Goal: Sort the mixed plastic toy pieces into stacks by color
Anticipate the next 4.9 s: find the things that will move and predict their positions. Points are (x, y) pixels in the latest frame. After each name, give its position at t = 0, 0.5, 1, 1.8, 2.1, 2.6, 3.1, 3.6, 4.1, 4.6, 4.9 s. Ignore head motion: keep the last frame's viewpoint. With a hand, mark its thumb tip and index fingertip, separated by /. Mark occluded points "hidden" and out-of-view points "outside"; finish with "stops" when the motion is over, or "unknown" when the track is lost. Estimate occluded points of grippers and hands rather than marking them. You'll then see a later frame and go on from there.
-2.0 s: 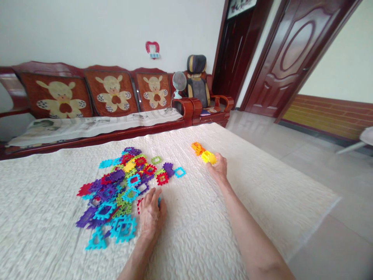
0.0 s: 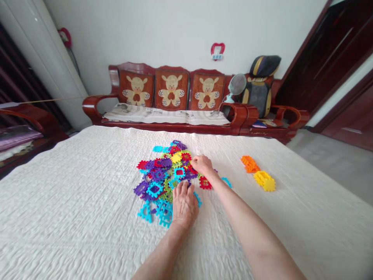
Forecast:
yellow plastic toy piece: hidden hidden (230, 175) (268, 181) (270, 183) hidden hidden hidden hidden hidden hidden
yellow plastic toy piece: hidden hidden hidden hidden hidden hidden hidden (181, 154) (181, 154) (179, 153) (189, 150)
left hand: (191, 195)/(194, 186) (192, 194)/(194, 186) (191, 194)/(194, 186) (192, 194)/(193, 187) (192, 194)/(193, 187) (190, 194)/(193, 185) (176, 179)/(180, 173) (180, 185)/(182, 181) stops
right hand: (194, 161)/(193, 163) (192, 161)/(194, 164) (234, 172)/(232, 172) (262, 184)/(275, 175) (265, 188)/(279, 180) (253, 182)/(256, 172) (191, 161)/(186, 155) (195, 163)/(194, 166) (190, 155)/(188, 157) (185, 156)/(185, 152) (189, 154)/(190, 146)

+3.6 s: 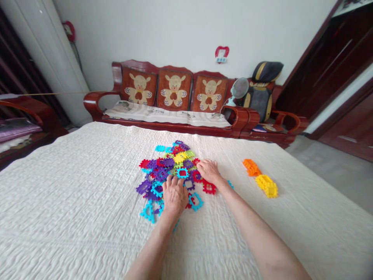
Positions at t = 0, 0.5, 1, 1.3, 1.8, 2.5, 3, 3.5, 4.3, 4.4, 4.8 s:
yellow plastic toy piece: (184, 155) (184, 155) (183, 154) (193, 151) (256, 179) (273, 188) hidden hidden hidden hidden hidden
solid yellow plastic toy piece: (180, 158) (180, 158) (180, 158) (180, 158) (180, 158) (180, 158) (180, 158) (180, 156) (216, 187) (221, 195) (227, 206)
left hand: (183, 186)/(184, 182) (184, 186)/(185, 181) (184, 186)/(185, 179) (184, 186)/(185, 180) (184, 186)/(183, 180) (184, 186)/(182, 180) (181, 185)/(183, 180) (181, 184)/(184, 179) (185, 182)/(190, 175) (193, 191)/(199, 185) (204, 222)/(212, 213)
right hand: (198, 165)/(197, 167) (193, 156)/(191, 157) (187, 157)/(188, 153) (192, 155)/(193, 147) (249, 185)/(257, 175) (269, 195)/(280, 188) (211, 169)/(208, 161) (178, 158)/(181, 152) (221, 182)/(218, 178) (226, 191)/(223, 185) (233, 210)/(230, 197)

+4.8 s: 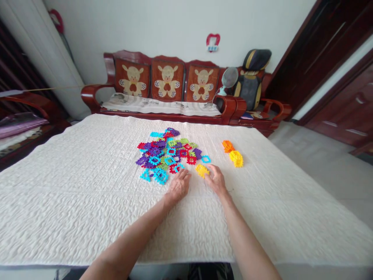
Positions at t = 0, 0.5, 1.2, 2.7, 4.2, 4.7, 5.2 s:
solid yellow plastic toy piece: (202, 170) (203, 170) (240, 161) hidden hidden hidden hidden
yellow plastic toy piece: hidden hidden (202, 170) (201, 170) (209, 170) (239, 162) (241, 163)
right hand: (206, 173)/(206, 165) (203, 176)/(204, 166) (237, 164)/(245, 161) (205, 176)/(201, 169) (208, 174)/(207, 164) (233, 163)/(241, 157) (237, 166)/(246, 160)

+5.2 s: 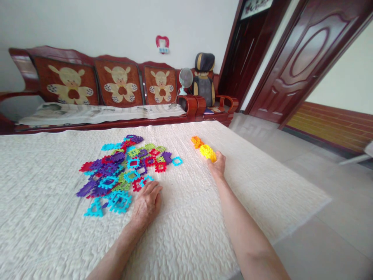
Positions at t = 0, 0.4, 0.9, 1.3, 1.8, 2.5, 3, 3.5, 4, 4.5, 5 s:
left hand: (157, 193)/(163, 188) (156, 193)/(164, 189) (157, 193)/(163, 189) (154, 189)/(161, 183) (103, 174)/(107, 168) (100, 172)/(103, 168) (97, 172)/(103, 166) (99, 171)/(105, 165) (111, 170)/(118, 165) (114, 172)/(120, 166) (110, 170)/(115, 164)
right hand: (209, 159)/(215, 152) (205, 159)/(209, 150) (181, 172)/(178, 160) (179, 172)/(175, 165) (181, 171)/(176, 164) (180, 172)/(174, 166) (176, 167)/(177, 156) (159, 162)/(161, 153) (159, 161)/(160, 155) (160, 160)/(159, 156) (150, 165)/(148, 158)

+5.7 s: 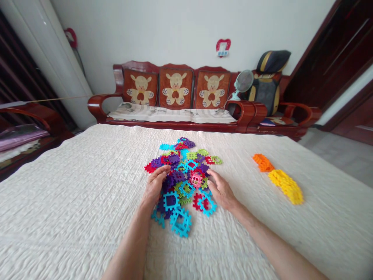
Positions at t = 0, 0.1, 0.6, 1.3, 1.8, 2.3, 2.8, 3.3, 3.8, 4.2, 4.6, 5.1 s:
green ring toy piece: (217, 160) (217, 160) (217, 160) (216, 161) (214, 158) (190, 161) (195, 166) (205, 159) (204, 159) (206, 158) (197, 165) (198, 166)
right hand: (209, 181)/(206, 171) (208, 182)/(203, 173) (208, 184)/(202, 178) (214, 163)/(215, 157) (211, 162)/(213, 154) (192, 167)/(190, 156) (197, 172)/(190, 161) (203, 163)/(201, 156) (206, 164)/(201, 156) (207, 164)/(203, 154) (199, 170)/(192, 161) (199, 172)/(192, 162)

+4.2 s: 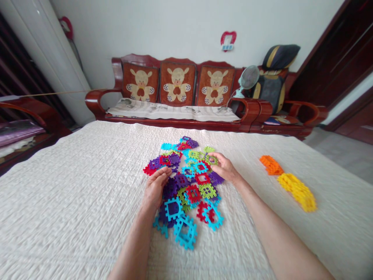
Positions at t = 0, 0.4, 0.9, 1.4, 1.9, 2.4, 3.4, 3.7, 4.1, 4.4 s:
green ring toy piece: (212, 159) (202, 167) (203, 168) (206, 164) (214, 149) (207, 147) (194, 152) (195, 149) (214, 145) (237, 154)
green plastic toy pieces: (195, 155) (195, 155) (195, 155) (195, 155) (195, 155) (195, 155) (193, 154) (195, 151) (214, 146) (235, 156)
right hand: (212, 166)/(208, 155) (204, 173)/(196, 162) (203, 174)/(196, 163) (205, 170)/(202, 158) (212, 152)/(212, 145) (205, 151)/(207, 145) (194, 159)/(192, 149) (196, 155)/(193, 145) (213, 151)/(213, 142) (235, 159)/(235, 152)

